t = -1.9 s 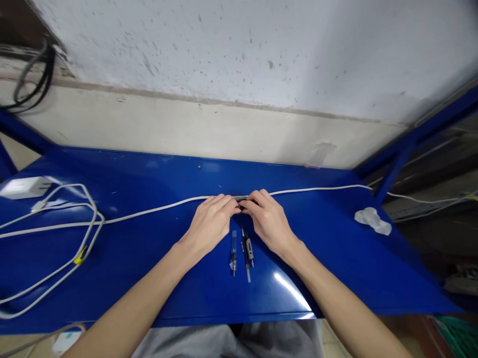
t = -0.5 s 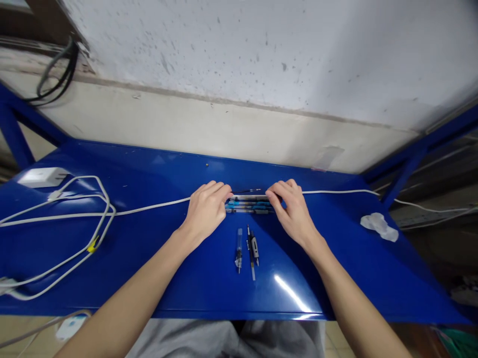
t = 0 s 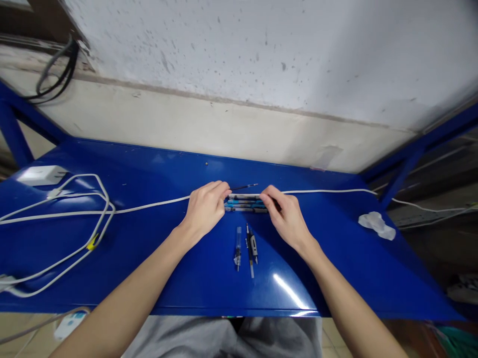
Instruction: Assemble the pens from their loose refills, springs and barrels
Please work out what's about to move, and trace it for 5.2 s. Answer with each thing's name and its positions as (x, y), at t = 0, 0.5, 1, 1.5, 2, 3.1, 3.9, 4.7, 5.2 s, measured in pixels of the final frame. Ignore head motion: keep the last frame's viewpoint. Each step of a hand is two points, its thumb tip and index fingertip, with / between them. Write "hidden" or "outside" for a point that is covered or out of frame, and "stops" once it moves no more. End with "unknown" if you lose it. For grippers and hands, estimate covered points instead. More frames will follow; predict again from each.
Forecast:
black and grey pen grip section: (275, 204) (270, 212) (265, 220) (260, 228) (259, 229) (264, 251) stops
clear pen barrel: hidden hidden hidden hidden hidden hidden (229, 234) (229, 244) (227, 248)
black ink refill: (240, 187) (240, 186) (239, 188) (243, 189) (242, 188) (249, 199) (249, 202) (252, 216) (252, 243)
left hand: (223, 190)/(227, 199) (222, 190)/(224, 199) (224, 190)/(226, 199) (227, 192)/(229, 201) (226, 191)/(227, 202) (240, 204)/(241, 210) (236, 209)/(241, 207) (236, 213)/(239, 214) (237, 216)/(241, 218)
right hand: (260, 197)/(266, 211) (238, 229)/(240, 234) (242, 230)/(240, 236) (242, 236)/(240, 241) (243, 234)/(243, 238) (262, 196)/(257, 197) (252, 202)/(252, 216) (252, 202)/(251, 216) (244, 218)/(245, 222)

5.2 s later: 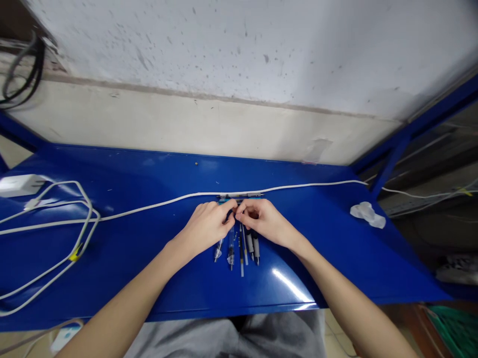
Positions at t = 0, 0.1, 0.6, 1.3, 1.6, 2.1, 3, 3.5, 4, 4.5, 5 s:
black ink refill: (244, 242) (244, 245) (243, 252) stops
black and grey pen grip section: hidden hidden hidden hidden hidden hidden hidden hidden (241, 197) (259, 191) (252, 219)
left hand: (229, 215)/(233, 217) (229, 215)/(233, 218) (232, 217)/(235, 219) (232, 203)/(235, 202) (229, 199)/(231, 202) (216, 201)/(216, 210) (222, 204)/(223, 214) (225, 203)/(225, 212) (232, 200)/(233, 201) (214, 193)/(220, 199) (214, 192)/(219, 198)
right hand: (235, 216)/(237, 221) (236, 220)/(238, 223) (247, 207)/(247, 211) (248, 204)/(249, 203) (246, 198)/(246, 210) (239, 203)/(238, 201) (241, 204)/(238, 207) (250, 202)/(241, 206) (247, 202)/(236, 201) (256, 190)/(251, 194) (235, 229)/(234, 227)

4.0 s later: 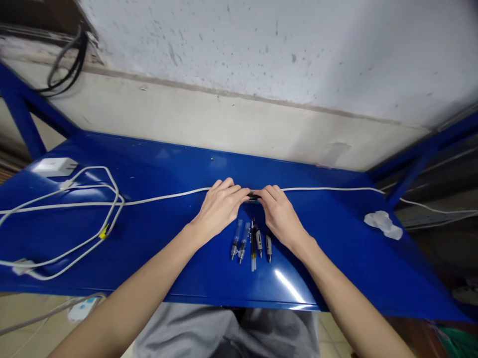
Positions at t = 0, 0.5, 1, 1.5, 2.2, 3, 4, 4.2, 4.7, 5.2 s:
black and grey pen grip section: (256, 195) (275, 191) (267, 218) (265, 230) (281, 213) (272, 240) stops
clear pen barrel: hidden hidden hidden hidden hidden hidden (227, 223) (228, 225) (225, 228) (225, 233)
black ink refill: hidden (250, 191) (248, 190) (249, 189) (252, 190) (252, 191) (252, 197) (251, 199) (258, 237) (256, 243)
left hand: (246, 197)/(246, 198) (229, 188)/(234, 195) (229, 187)/(233, 194) (231, 187)/(235, 195) (235, 192)/(238, 199) (242, 195)/(245, 202) (237, 199)/(239, 201) (237, 199)/(238, 202) (237, 202)/(236, 206) (242, 207)/(235, 211)
right hand: (261, 200)/(249, 198) (272, 189)/(266, 192) (248, 225)/(247, 223) (248, 236)/(246, 243) (274, 213)/(271, 218) (267, 191)/(259, 191) (261, 194)/(260, 213) (259, 196)/(259, 214) (249, 213)/(255, 219) (259, 201)/(262, 211)

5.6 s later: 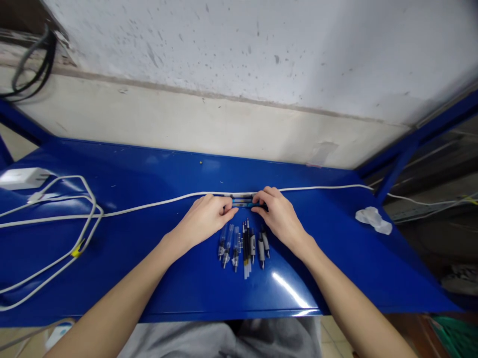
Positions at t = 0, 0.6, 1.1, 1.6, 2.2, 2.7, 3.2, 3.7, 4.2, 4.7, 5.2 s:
blue pen grip section: hidden (253, 199) (246, 201) (244, 201) (244, 203) (246, 202) (251, 203) (249, 198) (250, 198) (259, 197) (265, 211)
dark ink refill: hidden hidden hidden hidden hidden hidden hidden hidden hidden (241, 194) (234, 185)
left hand: (237, 208)/(222, 219) (238, 198)/(237, 198) (235, 197)/(231, 207) (231, 199)/(224, 212) (232, 200)/(226, 214) (231, 199)/(225, 213) (232, 198)/(225, 212) (239, 200)/(241, 198) (240, 199)/(244, 196) (222, 191)/(230, 195) (211, 185)/(220, 189)
right hand: (256, 207)/(255, 205) (258, 194)/(253, 199) (250, 199)/(249, 211) (247, 202)/(243, 205) (247, 203)/(243, 207) (246, 203)/(242, 202) (252, 202)/(245, 202) (257, 202)/(242, 198) (252, 200)/(244, 198) (258, 196)/(250, 196) (248, 209)/(247, 215)

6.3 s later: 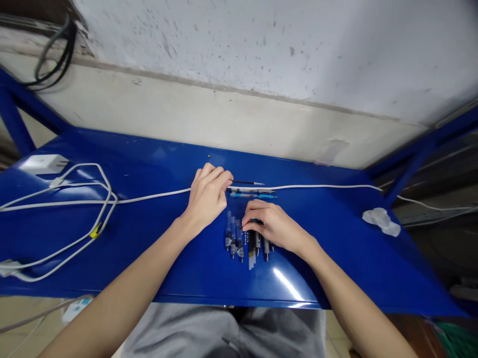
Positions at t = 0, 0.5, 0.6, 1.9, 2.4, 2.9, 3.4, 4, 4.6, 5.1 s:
blue pen grip section: (256, 223) (289, 227) (289, 230) (277, 233) stops
translucent blue pen barrel: hidden hidden hidden hidden (224, 220) (222, 225) (220, 233) stops
dark ink refill: (246, 183) (251, 188) (255, 188) (252, 191) (249, 192) (257, 240) stops
left hand: (224, 181)/(232, 186) (235, 186)/(239, 193) (239, 189)/(242, 197) (236, 192)/(236, 195) (233, 194)/(237, 192) (235, 202)/(227, 205) (240, 206)/(228, 209) (244, 203)/(230, 211) (247, 191)/(247, 186) (238, 188)/(240, 198)
right hand: (243, 224)/(243, 228) (276, 207)/(279, 214) (277, 209)/(281, 217) (257, 196)/(259, 209) (256, 200)/(258, 211) (248, 217)/(258, 221) (263, 197)/(262, 197) (264, 197)/(261, 196) (265, 191)/(263, 193) (255, 195)/(249, 198)

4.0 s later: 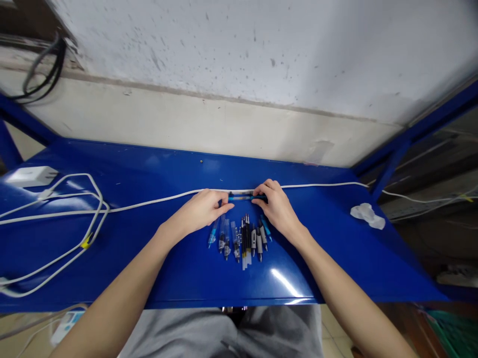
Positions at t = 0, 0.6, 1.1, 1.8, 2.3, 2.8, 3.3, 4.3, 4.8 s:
left hand: (236, 205)/(223, 213) (238, 193)/(239, 188) (230, 190)/(232, 201) (221, 201)/(225, 206) (242, 197)/(243, 193) (233, 199)/(234, 205) (240, 197)/(242, 194) (233, 199)/(232, 207) (232, 199)/(232, 205)
right hand: (256, 198)/(253, 198) (256, 192)/(254, 194) (246, 197)/(240, 200) (242, 200)/(239, 196) (247, 195)/(246, 206) (241, 199)/(241, 206) (248, 194)/(249, 205) (243, 202)/(237, 201) (241, 200)/(238, 197)

